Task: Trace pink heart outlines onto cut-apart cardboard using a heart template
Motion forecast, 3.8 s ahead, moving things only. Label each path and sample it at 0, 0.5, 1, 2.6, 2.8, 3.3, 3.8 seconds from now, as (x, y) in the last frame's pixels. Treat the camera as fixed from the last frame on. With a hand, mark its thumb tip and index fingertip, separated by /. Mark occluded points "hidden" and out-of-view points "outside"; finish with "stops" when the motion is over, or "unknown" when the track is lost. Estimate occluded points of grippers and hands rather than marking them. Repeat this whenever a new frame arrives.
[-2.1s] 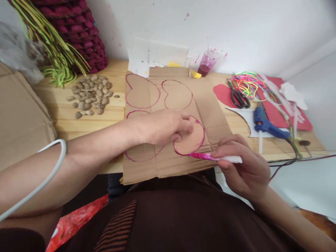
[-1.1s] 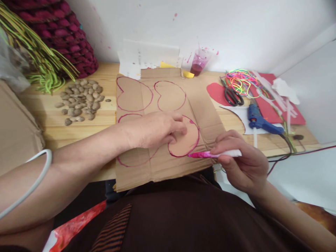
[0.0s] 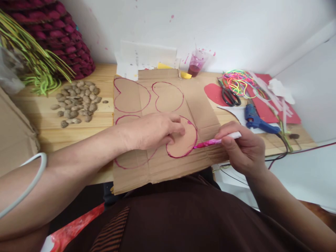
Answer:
pink-stained white paint stick: (217, 141) (218, 141) (218, 141) (174, 137) (175, 137) (173, 152) (180, 159)
right hand: (223, 138)/(218, 139) (223, 138)/(218, 139) (224, 137)/(218, 138) (174, 137)/(172, 138) (174, 138)/(172, 138) (172, 156)/(168, 154) (181, 165)/(175, 160)

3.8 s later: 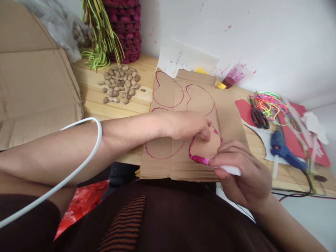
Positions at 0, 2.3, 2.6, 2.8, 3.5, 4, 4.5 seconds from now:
pink-stained white paint stick: (215, 165) (217, 141) (215, 141) (232, 143) (279, 126) (274, 119) (276, 81)
left hand: (201, 137)/(204, 143) (199, 135)/(213, 145) unknown
right hand: (214, 170)/(210, 164) (217, 140)/(214, 139) (216, 142)/(212, 140) (242, 138)/(233, 140) (307, 124)/(291, 130) (295, 123)/(280, 125) (292, 77)/(286, 86)

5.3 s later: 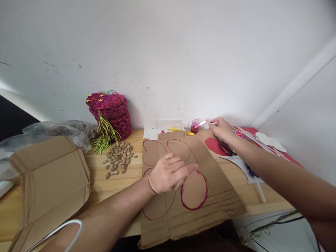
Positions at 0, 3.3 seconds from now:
pink-stained white paint stick: (205, 122) (235, 138)
cardboard heart template: (194, 189) (220, 157)
left hand: (185, 170)/(196, 166) (146, 236)/(147, 203)
right hand: (206, 124)/(208, 123) (231, 158)/(234, 156)

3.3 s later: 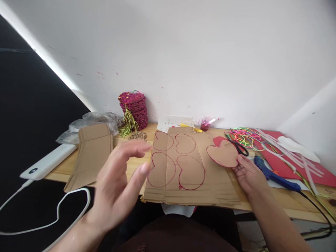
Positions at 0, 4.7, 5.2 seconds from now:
cardboard heart template: (224, 154) (218, 160) (217, 160)
left hand: (142, 170)/(145, 154) (201, 136)/(201, 143) (97, 159)/(79, 150)
right hand: (236, 156)/(239, 155) (231, 155)/(231, 155) unknown

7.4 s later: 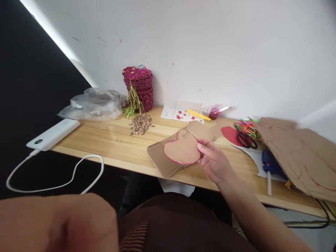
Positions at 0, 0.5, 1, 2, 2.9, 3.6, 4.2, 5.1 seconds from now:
cardboard heart template: (183, 148) (178, 151) (181, 162) (182, 172) (184, 164) stops
narrow creased cardboard piece: (178, 148) (178, 148) (184, 154) (189, 155) (191, 148) stops
right hand: (197, 145)/(199, 141) (190, 145)/(194, 143) (192, 153)/(195, 148) (200, 164)/(198, 161) (192, 170)/(195, 158) (188, 173)/(191, 160) (186, 174)/(188, 161) (192, 177)/(194, 157)

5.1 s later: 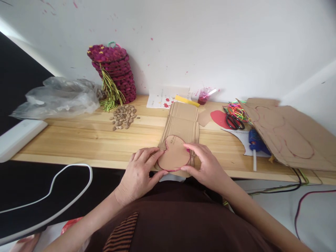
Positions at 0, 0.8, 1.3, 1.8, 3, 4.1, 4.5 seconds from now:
left hand: (165, 171)/(163, 152) (165, 171)/(163, 152) (166, 171)/(163, 153) (166, 172)/(163, 153) (158, 163)/(161, 160) (169, 160)/(182, 152) (168, 160)/(181, 153)
right hand: (183, 165)/(184, 146) (184, 164)/(183, 147) (184, 162)/(183, 146) (183, 162)/(182, 146) (182, 162)/(181, 148) (194, 156)/(193, 157) (208, 156)/(207, 158)

